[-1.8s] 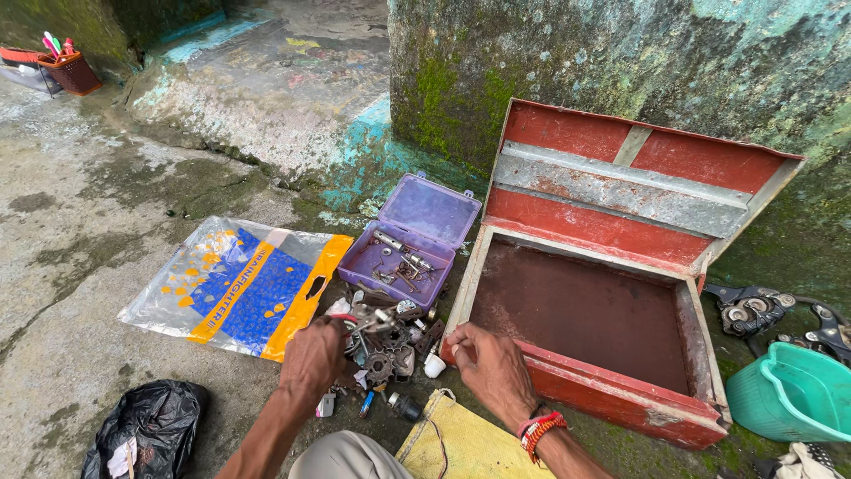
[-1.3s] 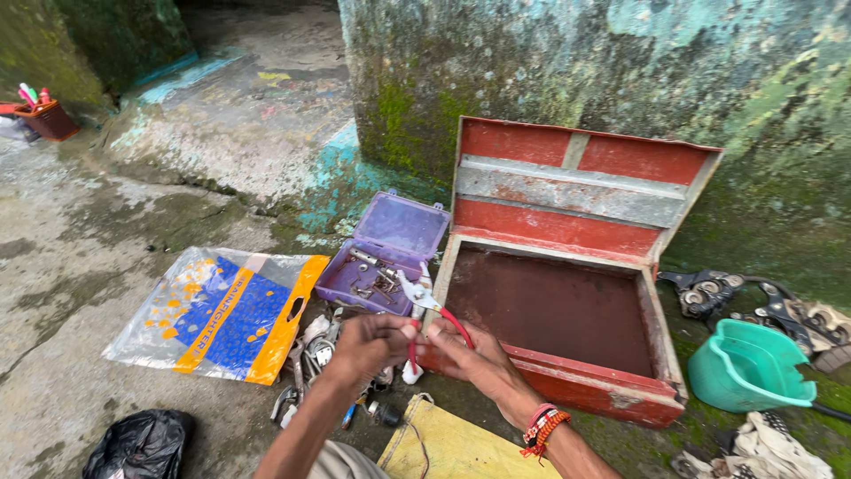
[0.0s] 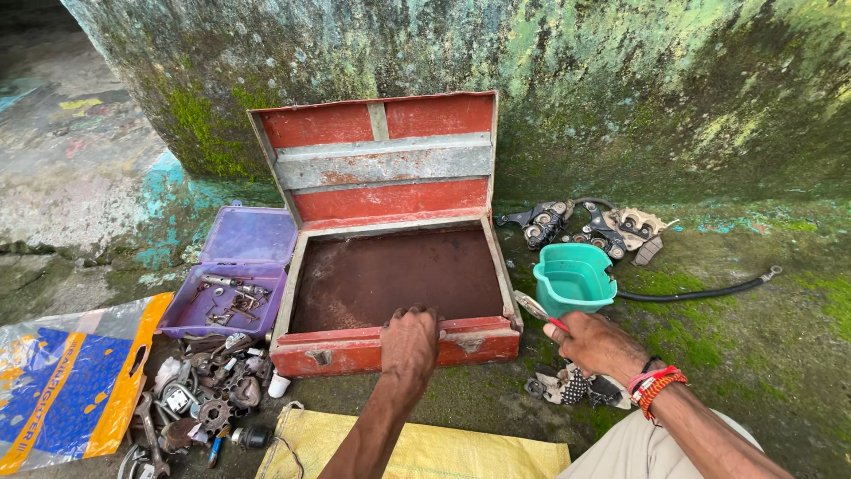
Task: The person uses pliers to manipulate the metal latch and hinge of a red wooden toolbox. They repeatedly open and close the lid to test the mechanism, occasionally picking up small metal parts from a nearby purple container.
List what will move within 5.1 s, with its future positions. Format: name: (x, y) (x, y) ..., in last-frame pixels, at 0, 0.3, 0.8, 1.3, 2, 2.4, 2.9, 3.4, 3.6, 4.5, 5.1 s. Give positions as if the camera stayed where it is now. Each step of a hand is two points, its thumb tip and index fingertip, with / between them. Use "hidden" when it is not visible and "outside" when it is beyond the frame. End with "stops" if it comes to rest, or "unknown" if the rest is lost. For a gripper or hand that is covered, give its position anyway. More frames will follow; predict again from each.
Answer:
red-handled pliers: (547, 318) (542, 321) (540, 327) (559, 329) (549, 331) (548, 329) (549, 323) (540, 322) (535, 320) (525, 313) (555, 319)
left hand: (424, 329)/(428, 325) (424, 333)/(428, 325) (434, 338)/(432, 327) (430, 335)/(431, 324) (431, 325)/(429, 324) (491, 355)/(511, 305) (498, 352)/(513, 308) (492, 355)/(509, 306) (492, 353)/(505, 304) (489, 347)/(498, 296) (484, 348)/(503, 310)
right hand: (547, 328)/(568, 340) (557, 339)/(570, 321) (566, 343)/(570, 313) (587, 348)/(591, 332) (566, 343)/(567, 322) (567, 339)/(562, 323) (566, 339)/(566, 318) (557, 341)/(550, 316) (560, 344)/(546, 312) (548, 309)/(546, 312) (585, 326)/(580, 322)

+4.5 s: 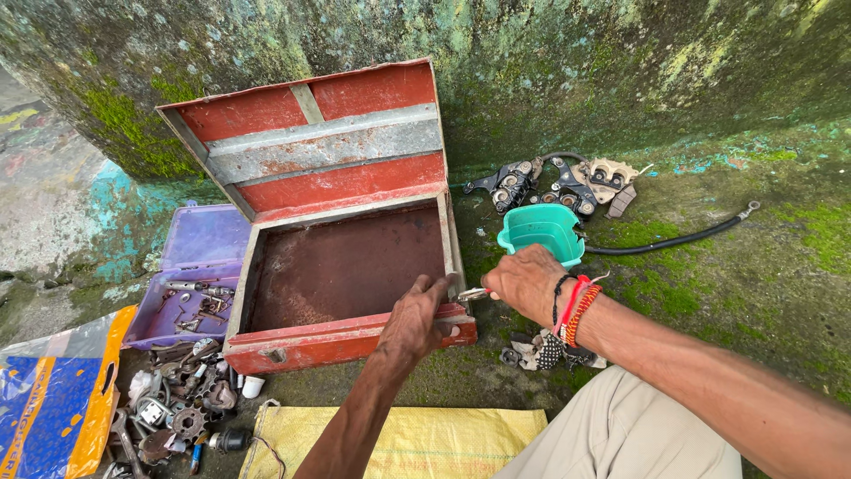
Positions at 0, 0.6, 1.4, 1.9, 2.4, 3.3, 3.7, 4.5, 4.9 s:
red-handled pliers: (481, 293) (513, 296) (504, 303) (494, 302) (467, 299) (457, 303) (464, 294) (475, 299) (473, 297)
left hand: (448, 332)/(453, 278) (444, 333)/(461, 291) (459, 330)/(463, 288) (456, 329)/(463, 288) (449, 330)/(461, 295) (451, 335)/(452, 297) (448, 334)/(456, 294) stops
right hand: (504, 286)/(503, 289) (543, 299)/(539, 296) (531, 306)/(527, 304) (523, 303)/(534, 311) (497, 300)/(504, 297) (488, 292)/(492, 283) (478, 294)/(488, 286) (490, 297)/(508, 285) (491, 293)/(503, 286)

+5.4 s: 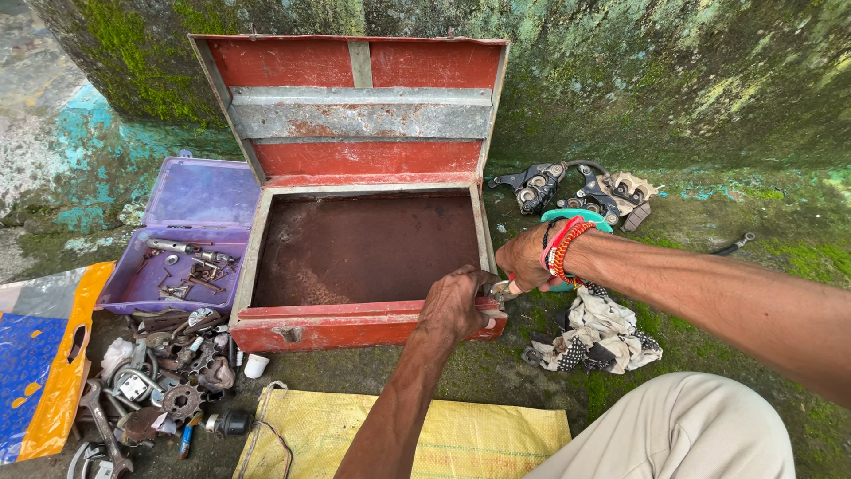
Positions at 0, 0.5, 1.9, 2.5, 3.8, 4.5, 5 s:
red-handled pliers: (509, 289) (508, 292) (539, 294) (534, 299) (545, 316) (546, 307) (548, 299)
left hand: (484, 329)/(492, 284) (483, 327)/(493, 285) (502, 320)/(504, 269) (478, 323)/(480, 296) (496, 306)/(478, 304) (464, 305)/(455, 314) (473, 318)/(468, 300)
right hand: (513, 293)/(532, 284) (515, 301)/(535, 283) (540, 305)/(555, 314) (536, 311)/(550, 319) (558, 325)/(568, 328) (558, 318)/(571, 330) (559, 307)/(568, 315)

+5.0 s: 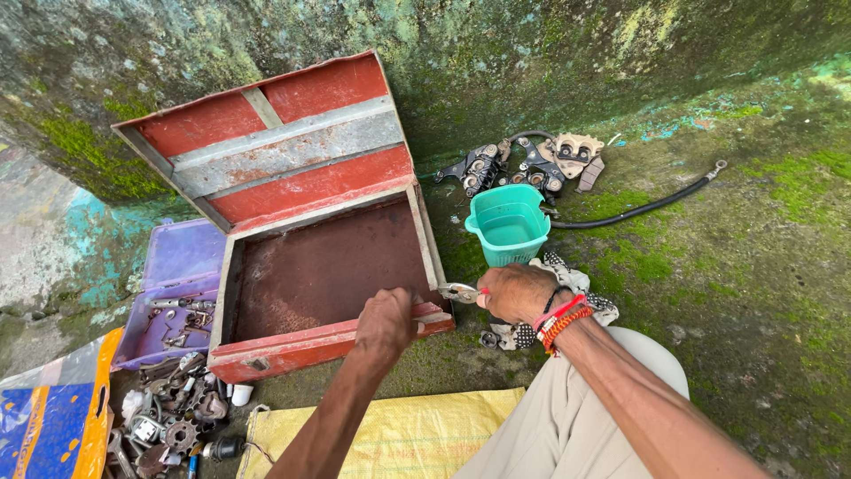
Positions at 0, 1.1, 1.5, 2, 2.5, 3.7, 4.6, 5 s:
red-handled pliers: (472, 294) (451, 261) (465, 285) (455, 286) (479, 299) (440, 314) (473, 292) (479, 314)
red wooden toolbox with hinged lid: (315, 220) (300, 233) (292, 245) (241, 238) (213, 274) (217, 294) (177, 338) (174, 334)
left hand: (418, 326)/(412, 309) (284, 107)/(289, 106) (262, 155)/(275, 126) (186, 93)/(199, 64) (208, 154)/(202, 116) (230, 204)/(232, 149) (284, 290)/(268, 257) (279, 288)/(265, 249)
right hand: (482, 299)/(497, 304) (452, 268)/(460, 267) (472, 299)/(479, 299) (462, 295)/(470, 296) (485, 304)/(493, 293) (406, 324)/(418, 328) (467, 310)/(460, 305) (482, 326)/(491, 337)

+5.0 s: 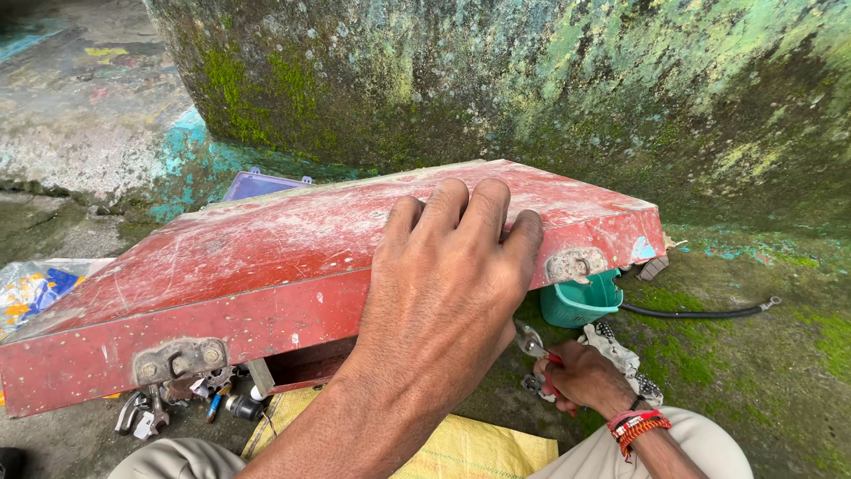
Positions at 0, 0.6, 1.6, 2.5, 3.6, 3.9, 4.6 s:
red-handled pliers: (541, 351) (529, 397) hidden (553, 382) (544, 359) (540, 350) (530, 336)
red wooden toolbox with hinged lid: (352, 275) (354, 307) (359, 325) (376, 315) (373, 317) (374, 309) (371, 300)
left hand: (496, 271)/(506, 235) (531, 317)/(527, 272) (551, 333)/(541, 299) (551, 343)/(554, 285) (525, 333)/(547, 284) (520, 317)/(549, 267) (500, 310)/(534, 255)
right hand: (543, 363)/(546, 376) (516, 358)/(514, 362) (545, 329)/(543, 339) (530, 368)/(536, 385) (538, 349)/(537, 357) (537, 346)/(533, 346) (541, 332)/(540, 329)

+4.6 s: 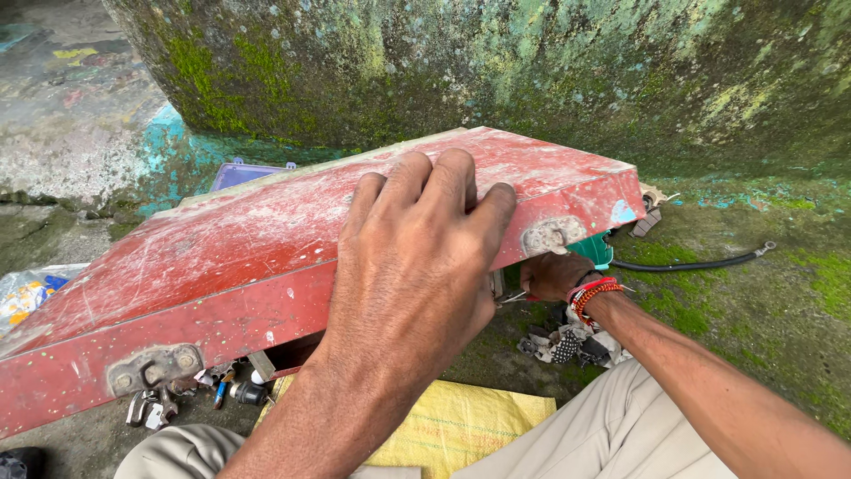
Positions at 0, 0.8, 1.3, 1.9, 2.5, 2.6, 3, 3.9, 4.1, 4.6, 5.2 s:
red-handled pliers: (520, 297) (530, 302) (558, 316) (534, 360) (523, 358) (520, 349) (539, 315) (532, 317) (532, 316) stops
red wooden toolbox with hinged lid: (332, 266) (329, 273) (333, 267) (330, 271) (322, 275) (319, 275) (318, 273) (315, 278) (314, 278) (314, 277) (318, 272)
left hand: (467, 265)/(494, 206) (478, 278)/(505, 218) (469, 262)/(492, 220) (473, 280)/(500, 215) (465, 267)/(492, 219) (465, 268)/(488, 222) (472, 275)/(495, 220) (476, 269)/(494, 225) (479, 267)/(498, 225) (476, 269)/(490, 224) (475, 261)/(494, 213)
right hand: (531, 292)/(529, 289) (526, 295)/(534, 306) (561, 316)/(554, 316) (540, 329)/(530, 329) (522, 381)/(531, 383) (517, 373)/(526, 374) (543, 326)/(556, 330) (537, 326)/(547, 326) (539, 327)/(545, 325) (518, 327)/(539, 331) (537, 332)/(553, 332)

